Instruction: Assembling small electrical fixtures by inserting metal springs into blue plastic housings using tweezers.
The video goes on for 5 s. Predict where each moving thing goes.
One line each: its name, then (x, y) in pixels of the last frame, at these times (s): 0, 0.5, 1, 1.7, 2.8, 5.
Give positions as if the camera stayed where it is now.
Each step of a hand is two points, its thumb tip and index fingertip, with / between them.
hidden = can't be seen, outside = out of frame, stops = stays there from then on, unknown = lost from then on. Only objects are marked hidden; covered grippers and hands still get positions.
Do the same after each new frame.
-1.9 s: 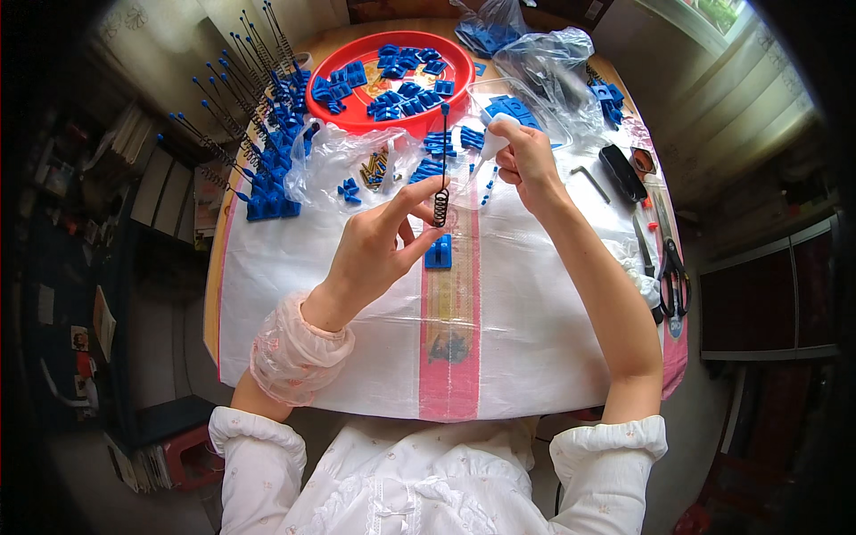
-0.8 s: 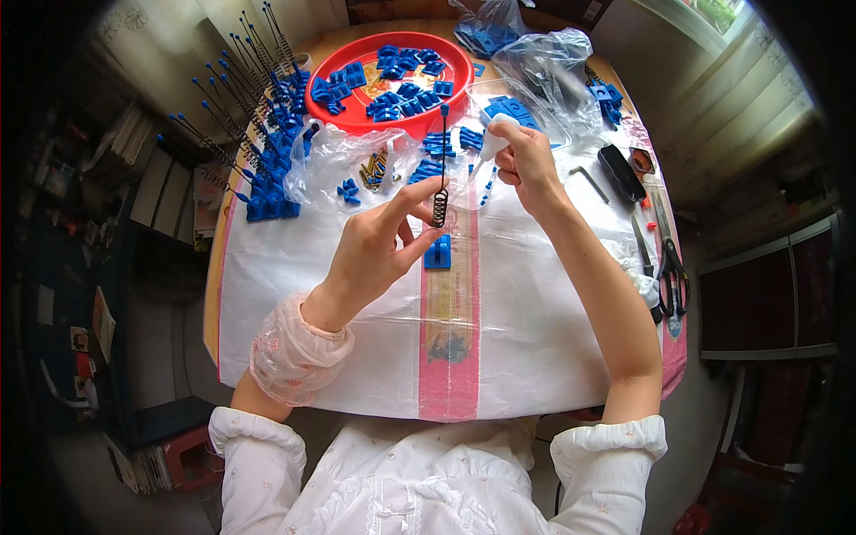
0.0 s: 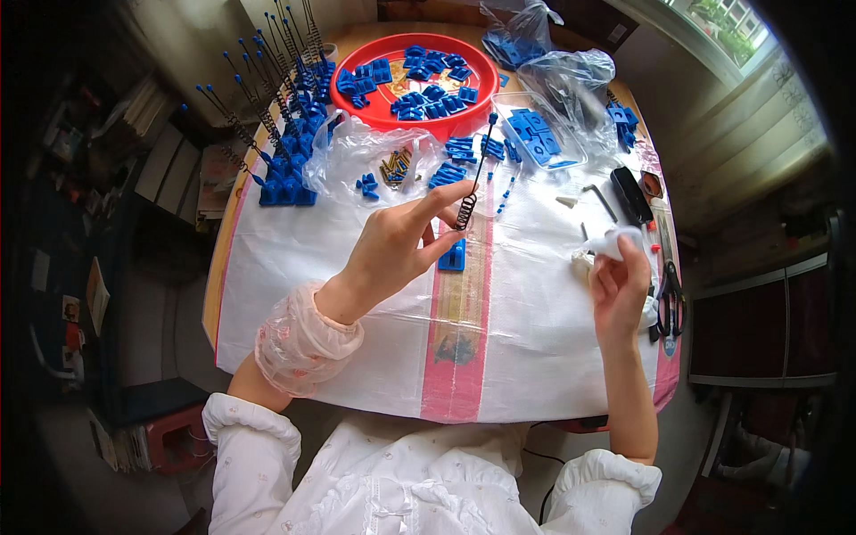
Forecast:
white glue bottle with long nozzle: (617, 243) (596, 286) (582, 278) stops
right hand: (624, 233)/(614, 239) (595, 282)/(591, 277) (576, 275)/(577, 267) stops

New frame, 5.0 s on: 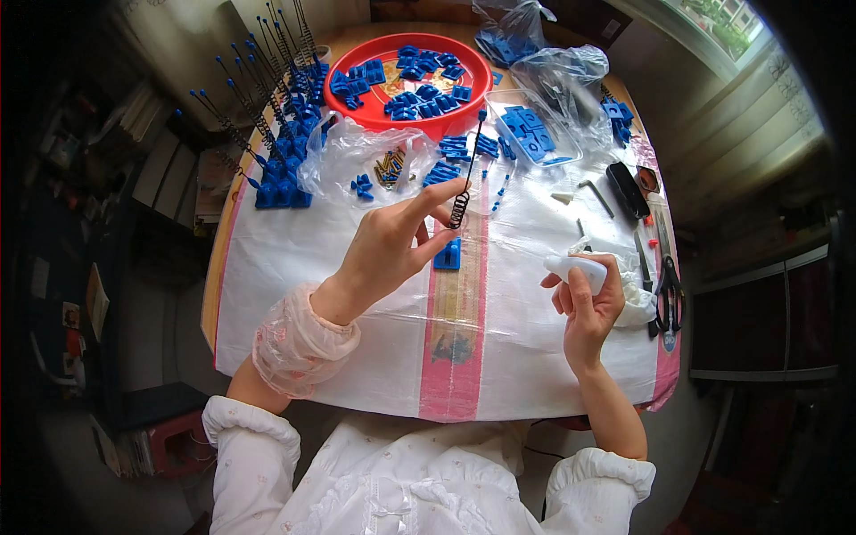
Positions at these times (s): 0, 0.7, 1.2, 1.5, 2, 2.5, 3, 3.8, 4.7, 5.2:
white glue bottle with long nozzle: (582, 273) (586, 271) (596, 265) (587, 268) (665, 250) (675, 218) (649, 193) (617, 202) (604, 209) (604, 209)
right hand: (573, 269)/(576, 264) (582, 265)/(580, 264) (603, 258)/(595, 260) (590, 262)/(582, 263) (678, 265)/(666, 239) (674, 219)/(675, 208) (646, 197)/(650, 185) (606, 203)/(612, 193) (582, 239)/(587, 228) (461, 237)/(466, 224)

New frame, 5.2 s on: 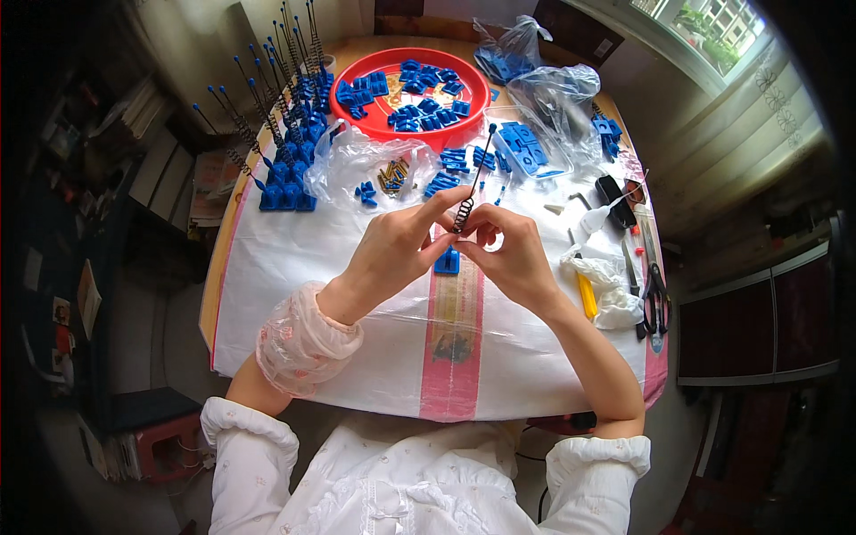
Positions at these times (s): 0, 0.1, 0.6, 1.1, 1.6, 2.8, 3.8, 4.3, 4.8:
left hand: (450, 240)/(466, 187) (449, 239)/(467, 187) (439, 228)/(468, 185) (439, 230)/(455, 185) (453, 273)/(445, 243) (445, 266)/(447, 245) stops

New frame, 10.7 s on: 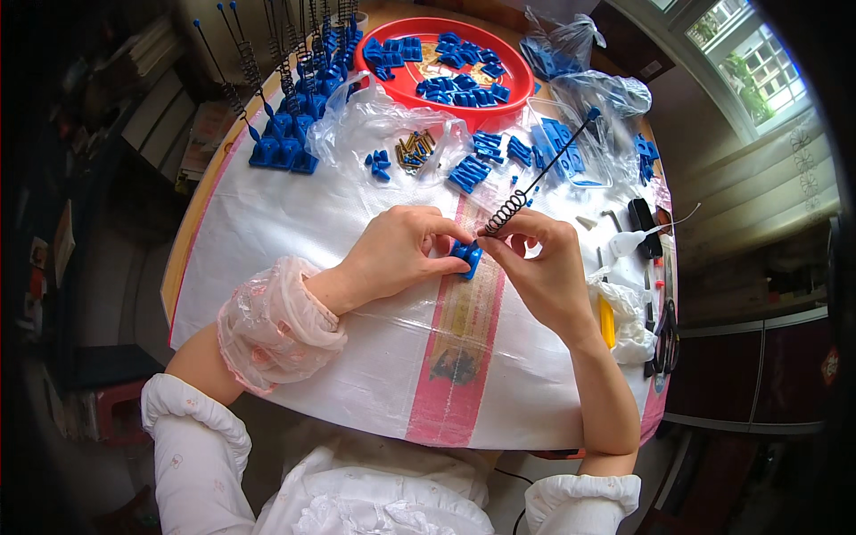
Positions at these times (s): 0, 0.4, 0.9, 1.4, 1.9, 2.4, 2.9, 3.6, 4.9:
black coil spring rod with blue tip: (522, 194) (522, 194) (522, 194) (522, 193) (521, 193) (521, 193) (523, 193) hidden (555, 183)

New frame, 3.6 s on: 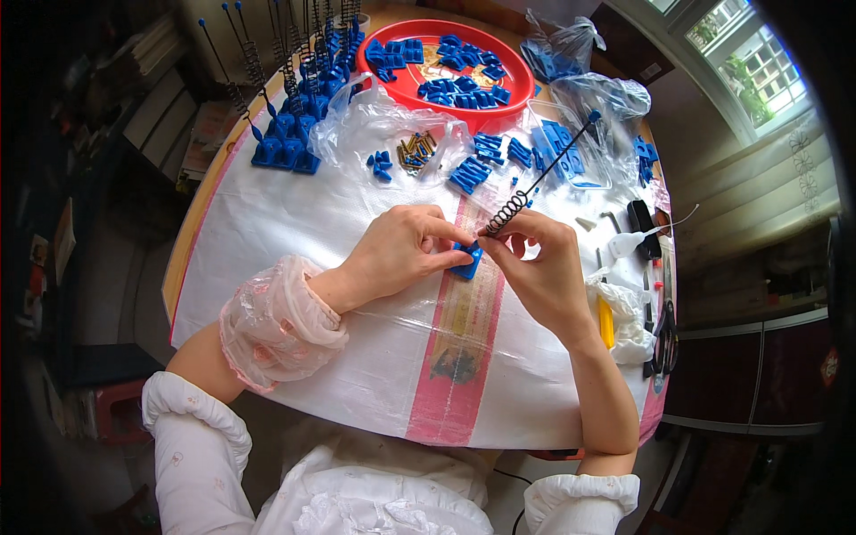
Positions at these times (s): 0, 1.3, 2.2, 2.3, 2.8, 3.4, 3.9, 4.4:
left hand: (461, 261)/(468, 243) (472, 248)/(477, 244) stops

